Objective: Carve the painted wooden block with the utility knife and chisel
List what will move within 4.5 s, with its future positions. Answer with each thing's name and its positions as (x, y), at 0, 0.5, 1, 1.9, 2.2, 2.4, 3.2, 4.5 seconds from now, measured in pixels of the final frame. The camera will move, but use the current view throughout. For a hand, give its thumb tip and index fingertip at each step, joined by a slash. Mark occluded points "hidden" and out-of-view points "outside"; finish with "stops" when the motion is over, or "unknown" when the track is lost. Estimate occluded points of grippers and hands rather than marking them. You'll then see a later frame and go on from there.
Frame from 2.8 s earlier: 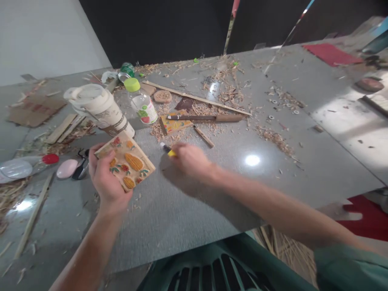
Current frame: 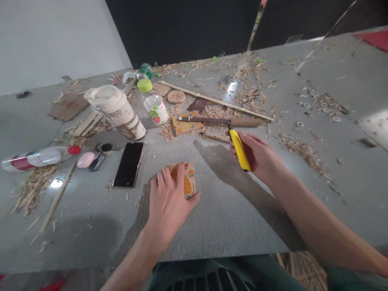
painted carved wooden block: (182, 181) (179, 172) (175, 177) (178, 178) (176, 175) (175, 176) (182, 190) (178, 192)
yellow utility knife: (239, 149) (220, 158) (205, 169) (211, 160) (208, 153) (208, 152) (211, 164) (210, 166)
left hand: (192, 189)/(181, 165) (185, 176)/(177, 150) (185, 179)/(171, 154) (192, 172)/(175, 157) (185, 164)/(168, 154) (177, 163)/(168, 156) (181, 175)/(173, 172) (179, 175)/(171, 168)
right hand: (236, 135)/(227, 138) (216, 158)/(215, 161) (198, 176)/(212, 175) (201, 164)/(217, 162) (196, 156)/(214, 157) (198, 154)/(214, 159) (209, 153)/(216, 168) (206, 153)/(217, 171)

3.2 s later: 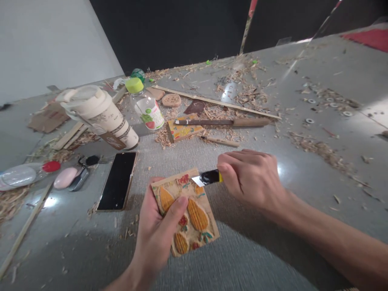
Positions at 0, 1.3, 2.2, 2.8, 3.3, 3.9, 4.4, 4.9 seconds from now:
painted carved wooden block: (185, 212) (180, 215) (170, 220) (165, 181) (165, 178) (169, 177) (165, 175) (165, 176)
yellow utility knife: (221, 175) (219, 177) (281, 121) (218, 170) (206, 169) (206, 173) (204, 168) (203, 169)
left hand: (184, 192)/(172, 187) (180, 192)/(169, 182) (186, 205)/(171, 199) (183, 176)/(176, 169) (178, 176)/(171, 171) (179, 178)/(171, 173) (179, 177)/(175, 169) (179, 177)/(174, 172)
right hand: (217, 161)/(227, 179) (214, 161)/(228, 183) (276, 101)/(273, 131) (213, 175)/(223, 174) (203, 177)/(211, 170) (198, 179)/(211, 168) (196, 178)/(205, 166) (195, 178)/(200, 168)

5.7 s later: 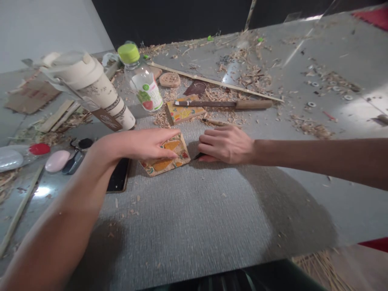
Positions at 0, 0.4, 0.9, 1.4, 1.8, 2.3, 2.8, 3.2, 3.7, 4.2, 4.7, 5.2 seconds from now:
painted carved wooden block: (165, 154) (167, 156) (167, 156) (160, 152) (160, 154) (160, 154) (161, 153) (163, 153) (161, 151) (162, 151) (163, 150) (159, 149)
yellow utility knife: (206, 153) (202, 152) (201, 153) (204, 157) (202, 149) (199, 149) (198, 151) (198, 151) (201, 149) (199, 149) (198, 150) (199, 154)
left hand: (179, 155)/(181, 140) (182, 158)/(181, 146) (181, 157)/(183, 145) (175, 152)/(177, 136) (178, 152)/(177, 142) (177, 153)/(179, 142) (176, 153)/(178, 143) (176, 153)/(178, 145) (176, 152)/(177, 143) (177, 153)/(176, 144) (177, 153)/(176, 145) (175, 151)/(173, 143)
right hand: (197, 160)/(203, 150) (198, 159)/(203, 149) (197, 160)/(199, 150) (198, 165)/(203, 154) (195, 155)/(203, 148) (192, 155)/(197, 147) (193, 158)/(196, 148) (193, 161)/(196, 151) (192, 156)/(199, 146) (192, 157)/(195, 147) (192, 158)/(195, 147) (195, 164)/(196, 151)

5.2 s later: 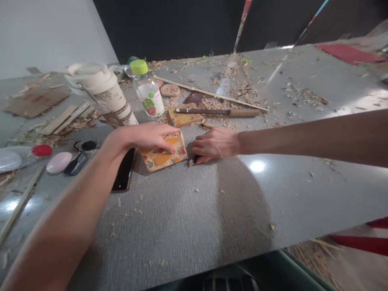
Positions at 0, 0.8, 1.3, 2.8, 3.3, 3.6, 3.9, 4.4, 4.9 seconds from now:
painted carved wooden block: (162, 150) (167, 152) (167, 152) hidden (177, 165) (176, 169) (174, 168) (182, 175) (185, 178)
yellow utility knife: (199, 155) (199, 149) (197, 150) (204, 147) (227, 143) (231, 150) (231, 146) (225, 154) (224, 156)
right hand: (195, 163)/(196, 153) (193, 156)/(196, 148) (193, 157)/(195, 149) (198, 155)/(204, 149) (223, 145)/(230, 153) (227, 151)/(227, 151) (224, 149)/(230, 149) (216, 160)/(222, 157) (214, 163)/(220, 160)

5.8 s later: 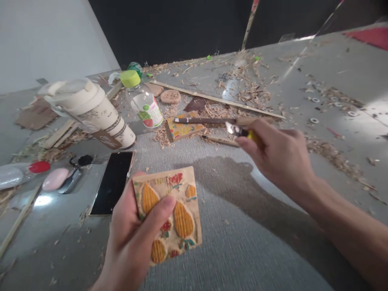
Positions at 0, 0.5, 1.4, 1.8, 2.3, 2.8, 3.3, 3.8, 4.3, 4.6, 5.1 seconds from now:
painted carved wooden block: (168, 215) (172, 215) (176, 218) (177, 209) (180, 210) (183, 212) (185, 214) (187, 226) (187, 237) (187, 224) (190, 226)
yellow utility knife: (250, 136) (220, 180) (245, 146) (232, 169) (213, 190) (211, 194) (211, 195) (212, 188) (241, 136) (222, 173) (219, 179)
left hand: (180, 194)/(162, 185) (183, 191)/(169, 184) (184, 200)/(169, 199) (181, 201)/(169, 207) (189, 207)/(193, 213) (193, 209)/(198, 218) (196, 211)/(200, 222) (198, 227)/(198, 224) (188, 239)/(188, 235) (188, 214)/(196, 227) (185, 209)/(191, 224)
right hand: (237, 134)/(251, 141) (220, 180)/(226, 184) (244, 133)/(255, 154) (232, 158)/(234, 176) (210, 194)/(216, 197) (206, 201)/(215, 200) (206, 200)/(214, 202) (208, 195)/(214, 192) (234, 130)/(243, 147) (217, 163)/(231, 180) (213, 168)/(227, 186)

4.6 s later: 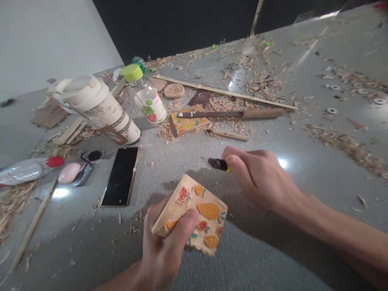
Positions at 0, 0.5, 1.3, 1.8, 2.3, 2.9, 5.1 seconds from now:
painted carved wooden block: (191, 216) (194, 218) (197, 219) (193, 194) (199, 184) (206, 193) (195, 191)
yellow utility knife: (227, 167) (224, 173) (225, 171) (241, 183) (244, 182) (252, 165) (236, 175)
left hand: (192, 207)/(200, 219) (189, 202)/(195, 216) (192, 200)/(199, 205) (192, 194)/(190, 185) (180, 187)/(182, 182) (175, 180)/(177, 184) unknown
right hand: (222, 156)/(237, 174) (217, 162)/(233, 180) (219, 159)/(232, 178) (212, 193)/(221, 185) (223, 184)/(223, 182) (218, 176)/(225, 165) (212, 180)/(208, 176)

